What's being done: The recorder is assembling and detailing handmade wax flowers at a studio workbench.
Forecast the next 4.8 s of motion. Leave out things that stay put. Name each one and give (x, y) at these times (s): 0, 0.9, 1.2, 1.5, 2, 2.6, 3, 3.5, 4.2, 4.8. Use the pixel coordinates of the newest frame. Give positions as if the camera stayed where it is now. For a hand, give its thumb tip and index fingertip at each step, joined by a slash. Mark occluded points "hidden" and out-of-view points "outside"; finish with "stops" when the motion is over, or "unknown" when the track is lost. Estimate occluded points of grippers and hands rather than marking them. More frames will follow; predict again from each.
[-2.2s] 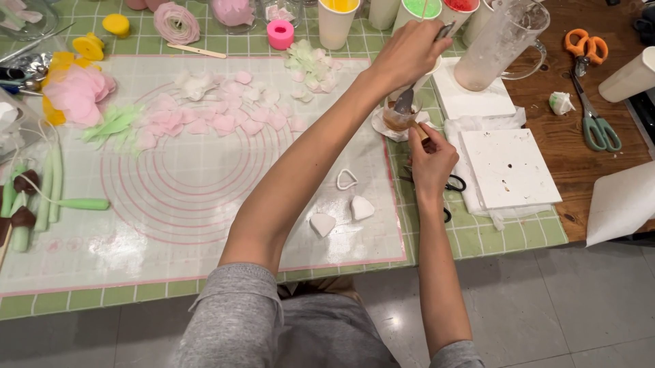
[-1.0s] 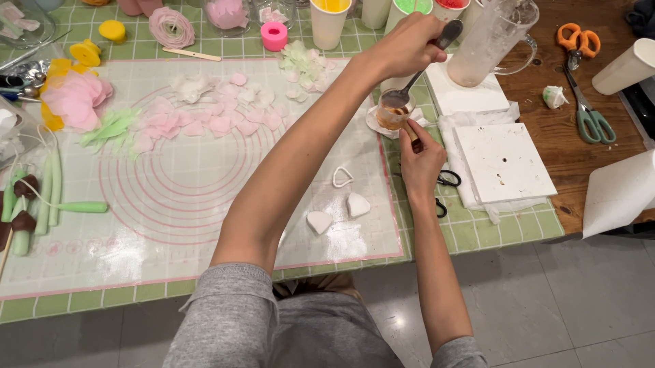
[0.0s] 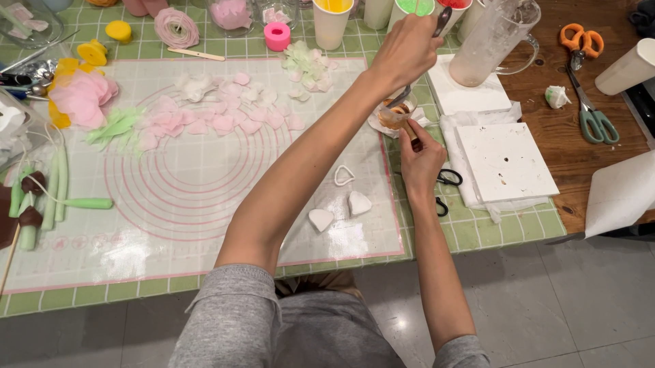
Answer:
metal spoon: (418, 65) (366, 73) (373, 74) (392, 67) (372, 57) (352, 67) (356, 70) (374, 58) (391, 71) (390, 73)
left hand: (435, 41)/(421, 44) (355, 50)/(358, 61) (367, 49)/(368, 65) (389, 35)/(383, 51) (366, 32)/(369, 49) (333, 35)/(335, 53) (336, 38)/(340, 56) (369, 28)/(367, 45) (389, 29)/(385, 31) (383, 31)/(379, 38)

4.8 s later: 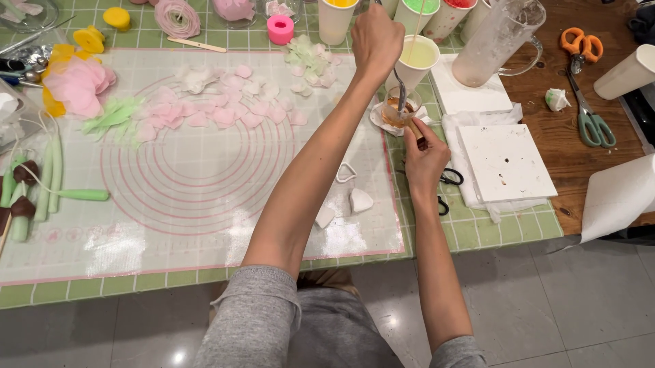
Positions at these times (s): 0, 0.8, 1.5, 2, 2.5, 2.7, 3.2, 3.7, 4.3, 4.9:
metal spoon: (395, 70) (391, 70) (408, 90) (411, 90) (411, 84) (414, 80) (420, 93) (396, 92) (393, 82) (395, 95)
left hand: (390, 26)/(385, 33) (379, 35)/(381, 53) (416, 79)/(404, 77) (412, 80)/(407, 83) (417, 69)/(412, 70) (425, 64)/(416, 64) (426, 90)/(420, 82) (411, 90)/(397, 90) (393, 69)/(391, 69) (398, 96)/(402, 91)

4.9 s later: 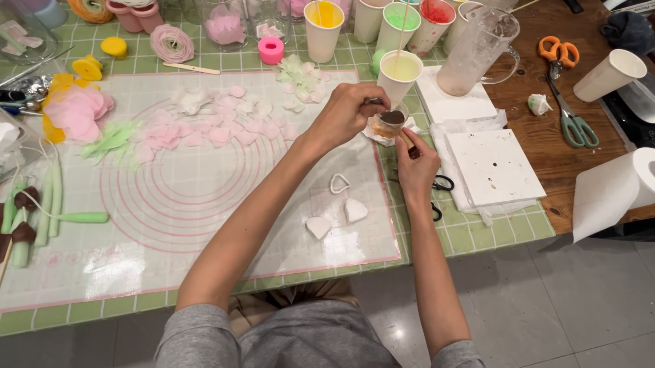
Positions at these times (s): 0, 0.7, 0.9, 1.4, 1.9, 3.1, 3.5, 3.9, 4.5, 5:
metal spoon: (379, 109) (373, 123) (371, 126) (381, 108) (395, 100) (392, 76) stops
left hand: (381, 110)/(385, 105) (360, 128)/(376, 122) (356, 131)/(373, 125) (369, 107)/(383, 100) (403, 83)/(395, 85) (397, 39)/(396, 33) (392, 41)/(393, 37) (398, 44)/(395, 48) stops

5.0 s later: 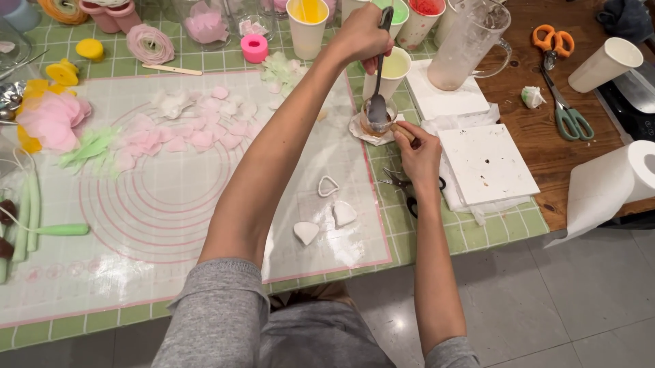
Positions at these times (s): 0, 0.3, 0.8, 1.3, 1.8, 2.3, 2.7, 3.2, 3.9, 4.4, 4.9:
metal spoon: (381, 67) (379, 62) (375, 60) (379, 59) (388, 72) (385, 82) (380, 90) (368, 88) (344, 104) (342, 105) (358, 97)
left hand: (386, 41)/(382, 47) (385, 30)/(382, 37) (381, 26)/(378, 35) (387, 32)/(384, 34) (398, 58)/(392, 60) (394, 70)/(387, 71) (383, 75)/(381, 74) (373, 74)/(366, 73) (338, 97)/(337, 101) (334, 94)/(335, 100) (356, 73)/(353, 80)
right hand: (397, 132)/(400, 121) (397, 131)/(398, 119) (397, 131)/(398, 119) (394, 132)/(395, 120) (393, 132)/(394, 121) (391, 136)/(395, 124) (379, 142)/(388, 129) (373, 142)/(384, 131) (376, 141)/(385, 130) (376, 142)/(384, 131) (372, 145)/(380, 132)

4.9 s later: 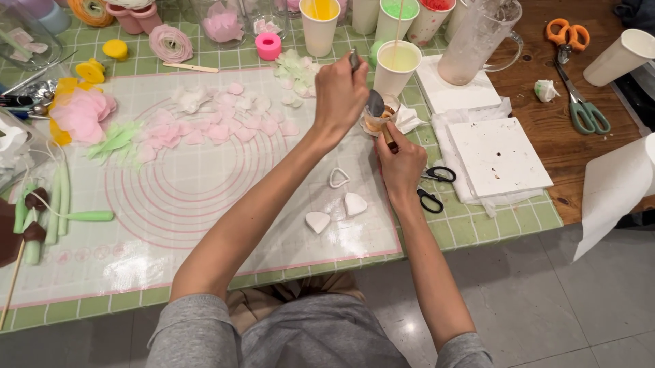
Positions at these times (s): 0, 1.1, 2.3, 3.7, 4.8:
metal spoon: (365, 86) hidden (382, 93) (363, 113) (418, 74)
small glass cup with wooden handle: (380, 117) (381, 121) (392, 114) (392, 111) (394, 105)
left hand: (363, 63)/(361, 69) (390, 101)/(390, 96) (379, 82)/(377, 79) (346, 117)/(355, 110) (435, 42)/(431, 36)
right hand: (380, 135)/(388, 123) (381, 133)/(390, 122) (407, 130)/(413, 119) (408, 129)/(413, 119) (421, 60)/(420, 65)

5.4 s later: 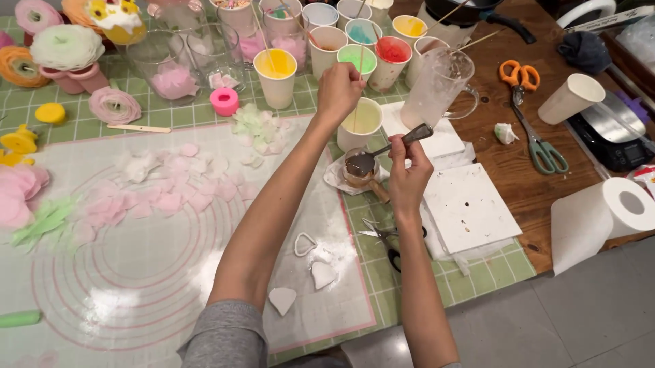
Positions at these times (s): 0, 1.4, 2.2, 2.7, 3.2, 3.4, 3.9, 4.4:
thin wooden stirring stick: (360, 87) (368, 82) (277, 147) (290, 142) (294, 155) (295, 156) (297, 157) (292, 154)
paper cup of pale yellow wax: (359, 124) (377, 118) (371, 123) stops
left hand: (363, 83)/(359, 83) (364, 57)/(369, 57) (323, 159)/(324, 160) (326, 157)/(329, 159) (325, 162)/(324, 166) (326, 163)/(326, 165) (321, 166)/(327, 164) (319, 162)/(324, 163)
right hand: (396, 138)/(391, 140) (400, 142)/(393, 143) (408, 141)/(397, 146) (393, 141)/(386, 150) (387, 140)/(380, 152) stops

